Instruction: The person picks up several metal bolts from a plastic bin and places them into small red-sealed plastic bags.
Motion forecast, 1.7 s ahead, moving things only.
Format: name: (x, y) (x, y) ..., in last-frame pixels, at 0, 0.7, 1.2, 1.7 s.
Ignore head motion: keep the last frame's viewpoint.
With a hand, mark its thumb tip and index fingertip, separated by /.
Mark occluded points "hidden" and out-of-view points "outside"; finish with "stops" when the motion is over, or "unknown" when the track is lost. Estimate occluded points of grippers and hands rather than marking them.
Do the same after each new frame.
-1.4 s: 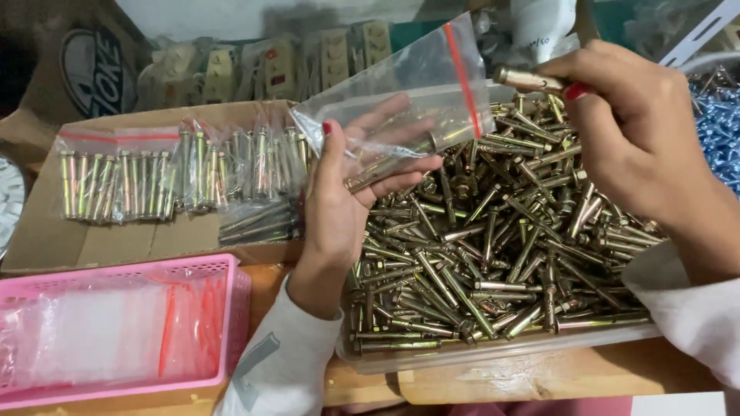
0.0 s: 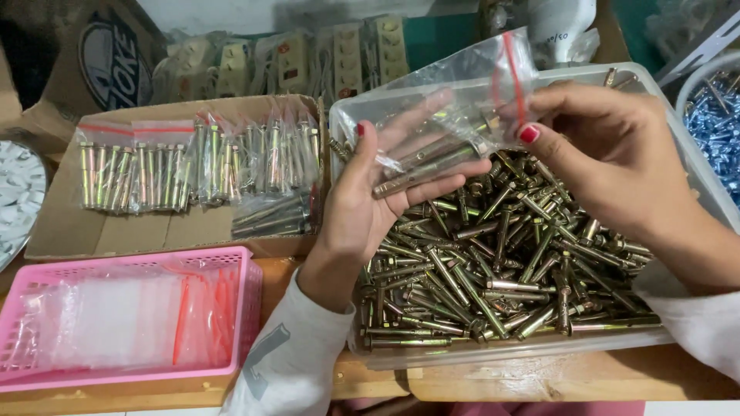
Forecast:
clear red-sealed plastic bag with bolts: (445, 118) (446, 100) (415, 95) (416, 95)
brass-colored metal bolt: (449, 141) (430, 137) (409, 125) (407, 130)
left hand: (363, 122)/(445, 95) (369, 111)/(451, 87) (345, 110)/(421, 70) (344, 118)/(422, 77)
right hand: (529, 144)/(515, 113) (574, 130)/(580, 75) (456, 324)/(405, 313) (422, 293)/(408, 281)

